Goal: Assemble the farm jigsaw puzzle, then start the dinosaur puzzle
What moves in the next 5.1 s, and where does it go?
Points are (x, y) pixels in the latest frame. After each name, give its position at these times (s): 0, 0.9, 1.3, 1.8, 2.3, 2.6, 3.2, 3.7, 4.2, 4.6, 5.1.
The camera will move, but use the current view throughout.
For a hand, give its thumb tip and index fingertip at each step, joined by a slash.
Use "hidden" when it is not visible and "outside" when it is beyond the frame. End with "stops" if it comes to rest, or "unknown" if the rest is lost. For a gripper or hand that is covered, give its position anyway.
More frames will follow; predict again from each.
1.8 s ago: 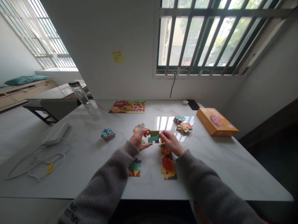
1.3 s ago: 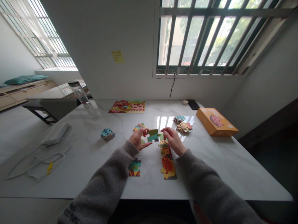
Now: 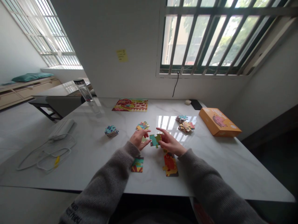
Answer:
teal and olive green puzzle piece: (156, 140) (152, 139) (154, 143) (147, 163) (146, 166) (144, 166) (143, 165) (139, 164) stops
teal corner puzzle piece with red and orange leaves: (138, 165) (138, 165) (138, 165) (138, 166) (138, 168) (138, 168) (132, 167) (124, 166) (129, 166) stops
gray, teal and yellow puzzle piece: (143, 126) (143, 126) (143, 126) (143, 126) (143, 126) (143, 126) (143, 126) (143, 126) (143, 126) (144, 127) (152, 138)
left hand: (150, 140)/(151, 132) (150, 144)/(150, 133) (151, 149)/(152, 138) (135, 158)/(140, 158) (135, 165)/(141, 165) (136, 168)/(143, 166) (137, 170)/(139, 165) (130, 164)/(134, 158) (138, 133)/(137, 130) (142, 131)/(139, 128) (146, 142)/(148, 138)
right hand: (158, 142)/(155, 133) (156, 144)/(154, 134) (155, 149)/(153, 141) (151, 170)/(147, 162) (151, 176)/(148, 167) (150, 175)/(147, 168) (148, 168)/(144, 160) (154, 157)/(150, 153) (155, 155)/(151, 152) (155, 155)/(151, 152) (159, 149)/(156, 147)

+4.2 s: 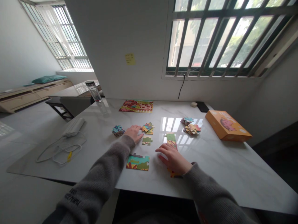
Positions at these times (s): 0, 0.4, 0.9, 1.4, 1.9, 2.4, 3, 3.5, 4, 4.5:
teal and olive green puzzle piece: (143, 164) (143, 164) (143, 164) (143, 164) (143, 164) (143, 164) (143, 164) (143, 164) (150, 167) (154, 168)
teal corner puzzle piece with red and orange leaves: (133, 162) (133, 162) (133, 162) (133, 162) (133, 162) (133, 162) (133, 162) (133, 162) (140, 167) (143, 167)
gray, teal and yellow puzzle piece: (148, 128) (149, 127) (157, 139) (162, 146) (162, 142) (161, 141) (161, 141) (159, 143) stops
left hand: (143, 134)/(142, 131) (147, 132)/(144, 129) (151, 143)/(152, 139) (156, 147)/(158, 146) (160, 150)/(160, 138) (159, 147)/(159, 140) (158, 147)/(158, 141) (136, 148)/(138, 146) (143, 169)/(143, 161) (146, 149)/(152, 145)
right hand: (160, 156)/(155, 153) (159, 156)/(155, 153) (163, 150)/(160, 148) (165, 147)/(161, 138) (166, 142)/(167, 140) (167, 145)/(165, 136) (165, 146)/(162, 137) (162, 149)/(160, 140) (161, 151)/(159, 143) (161, 150)/(160, 144)

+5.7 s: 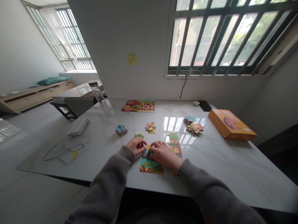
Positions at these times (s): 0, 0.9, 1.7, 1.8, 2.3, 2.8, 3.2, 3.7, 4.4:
orange and brown puzzle piece: (151, 126) (151, 126) (151, 126) (151, 126) (150, 127) (149, 135) (149, 143) (155, 141) (155, 143)
left hand: (145, 148)/(146, 146) (147, 154)/(150, 145) (144, 144)/(146, 143) (144, 144)/(146, 143) (144, 143)/(146, 143) (144, 138)/(143, 134) (147, 139)/(148, 137) (152, 148)/(153, 137) (150, 151)/(153, 138)
right hand: (151, 157)/(149, 152) (153, 176)/(148, 157) (155, 136)/(152, 134) (155, 131)/(151, 130) (154, 130)/(151, 126) (153, 142)/(149, 132) (155, 144)/(151, 134) (157, 141)/(155, 136) (158, 151)/(155, 141)

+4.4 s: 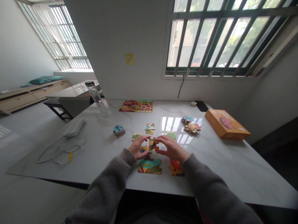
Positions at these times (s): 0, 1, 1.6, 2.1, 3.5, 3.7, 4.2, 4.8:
orange and brown puzzle piece: (153, 144) (152, 144) (152, 144) (152, 146) (147, 144) stops
left hand: (148, 151)/(151, 138) (149, 150)/(151, 138) (149, 151)/(150, 143) (144, 147)/(146, 138) (143, 147)/(143, 146) stops
right hand: (156, 151)/(153, 141) (156, 151)/(154, 141) (158, 147)/(155, 136) (155, 151)/(154, 143) (149, 146)/(145, 144) (150, 146)/(145, 144) (151, 139)/(148, 138) (153, 131)/(152, 126)

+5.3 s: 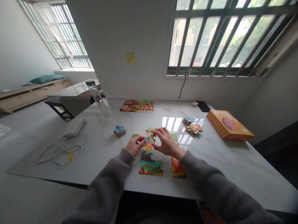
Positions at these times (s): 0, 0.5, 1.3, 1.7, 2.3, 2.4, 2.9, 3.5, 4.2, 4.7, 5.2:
cream, green and blue puzzle piece: (150, 138) (149, 145) (148, 144) (147, 146) (150, 145) (150, 145) (134, 139) stops
green and yellow puzzle piece: hidden (151, 131) (151, 131) (151, 131) (151, 131) (151, 131) (151, 131) (150, 131) (154, 142) (157, 148) (162, 148)
left hand: (146, 140)/(146, 141) (149, 143)/(148, 144) (146, 139)/(144, 139) (147, 140)/(145, 140) (147, 150)/(151, 140) (146, 148)/(149, 140) (132, 142)/(133, 137) (147, 151)/(149, 148) (148, 141)/(147, 140) (157, 145)/(155, 141) (150, 138)/(152, 140)
right hand: (153, 142)/(150, 131) (154, 143)/(153, 141) (153, 150)/(151, 138) (154, 151)/(148, 144) (156, 149)/(152, 141) (156, 148)/(152, 140) (160, 144)/(156, 140) (151, 135)/(151, 130) (159, 147)/(156, 142) (159, 156)/(156, 145) (163, 155)/(161, 143)

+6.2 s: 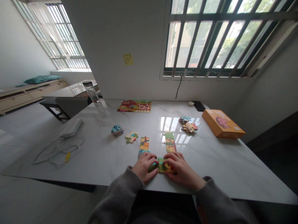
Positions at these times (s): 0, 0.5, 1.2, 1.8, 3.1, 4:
left hand: (156, 170)/(159, 165) (158, 172)/(160, 167) (156, 173)/(158, 168) (159, 172)/(161, 166) (164, 173)/(168, 171) (164, 173)/(169, 170)
right hand: (167, 172)/(164, 166) (168, 173)/(162, 162) (171, 174)/(167, 167) (175, 175)/(168, 171) stops

